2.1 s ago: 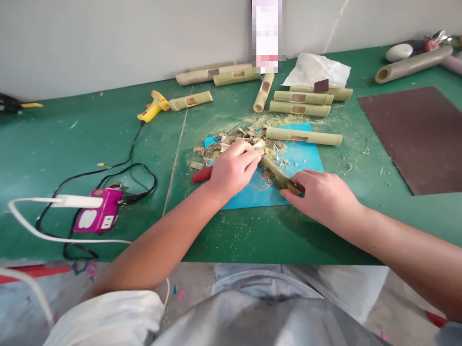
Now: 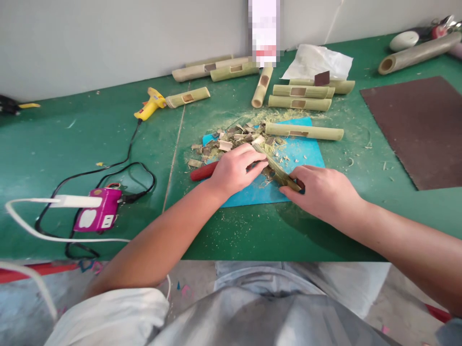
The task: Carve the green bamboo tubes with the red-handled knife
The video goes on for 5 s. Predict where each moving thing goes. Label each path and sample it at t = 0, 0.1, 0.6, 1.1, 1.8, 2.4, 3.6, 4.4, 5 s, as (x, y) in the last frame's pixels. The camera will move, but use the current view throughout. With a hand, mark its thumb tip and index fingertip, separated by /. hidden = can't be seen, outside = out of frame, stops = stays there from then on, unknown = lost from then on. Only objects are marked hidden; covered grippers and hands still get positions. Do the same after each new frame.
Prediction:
left hand: (267, 163)/(266, 160) (268, 164)/(269, 161) (270, 164)/(269, 164) (274, 170)/(274, 168) (274, 172)/(273, 169) (270, 177)/(274, 165) (262, 179)/(274, 164) (252, 174)/(268, 156) (254, 177)/(271, 158)

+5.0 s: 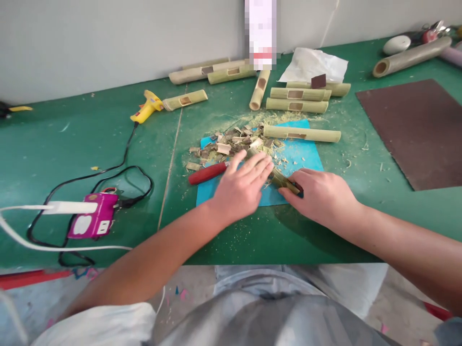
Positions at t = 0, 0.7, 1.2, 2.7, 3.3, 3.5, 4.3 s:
green bamboo tube with a cut slot: (276, 177) (277, 177) (279, 177) (273, 169) stops
left hand: (253, 179)/(269, 160) (258, 184)/(274, 167) (262, 185)/(279, 172) (259, 166)/(263, 160) (253, 154)/(258, 148) (256, 156)/(261, 150) (258, 158)/(262, 152)
right hand: (284, 189)/(297, 192) (285, 190)/(297, 193) (284, 190)/(297, 192) (287, 184)/(293, 183) (284, 185)/(293, 185) (284, 185)/(295, 187) (285, 187)/(296, 189)

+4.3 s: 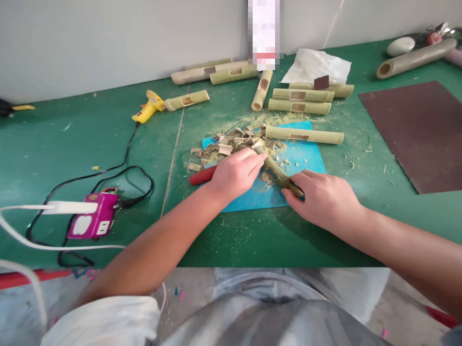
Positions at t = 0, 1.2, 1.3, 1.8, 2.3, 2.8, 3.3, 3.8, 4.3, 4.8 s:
left hand: (260, 158)/(265, 152) (269, 173)/(272, 165) (269, 173)/(272, 166) (271, 179)/(275, 170) (271, 178)/(274, 169) (271, 181)/(276, 172) (271, 181)/(277, 172) stops

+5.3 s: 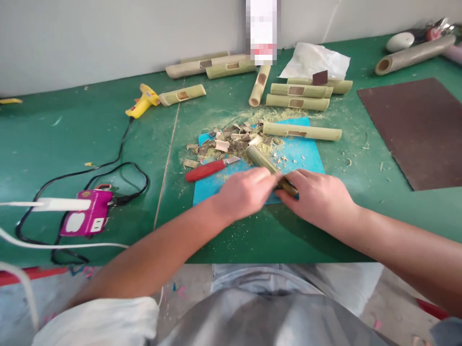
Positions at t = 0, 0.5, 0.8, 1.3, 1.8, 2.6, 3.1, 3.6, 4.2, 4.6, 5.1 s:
left hand: (271, 178)/(276, 171) (271, 178)/(276, 170) (270, 177)/(275, 169) (273, 180)/(277, 172) (270, 180)/(275, 172) (258, 158)/(263, 152) (251, 151)/(257, 145) (256, 157)/(260, 154) (256, 160)/(260, 155) (256, 159)/(260, 154) (260, 159)/(262, 155)

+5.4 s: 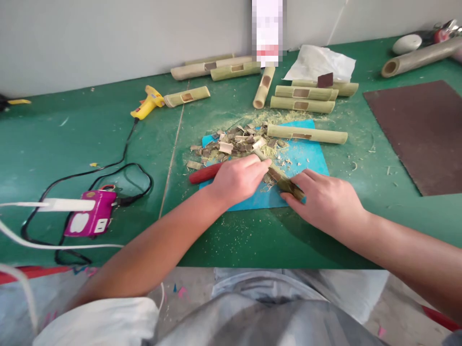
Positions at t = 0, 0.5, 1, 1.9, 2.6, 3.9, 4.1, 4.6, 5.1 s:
left hand: (262, 162)/(265, 157) (261, 165)/(265, 160) (260, 162)/(263, 156) (260, 162)/(264, 156) (258, 160)/(263, 155) (248, 149)/(254, 150) (249, 147)/(256, 151) (254, 155)/(259, 152) (259, 162)/(260, 163)

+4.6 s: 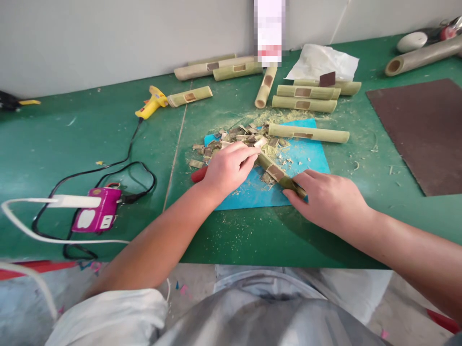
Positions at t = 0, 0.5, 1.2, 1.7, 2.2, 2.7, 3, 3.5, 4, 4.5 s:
left hand: (255, 155)/(261, 152) (260, 161)/(261, 163) (260, 163)/(262, 162) (248, 152)/(252, 150) (251, 151)/(257, 151) (258, 160)/(263, 154) (260, 163)/(264, 158) stops

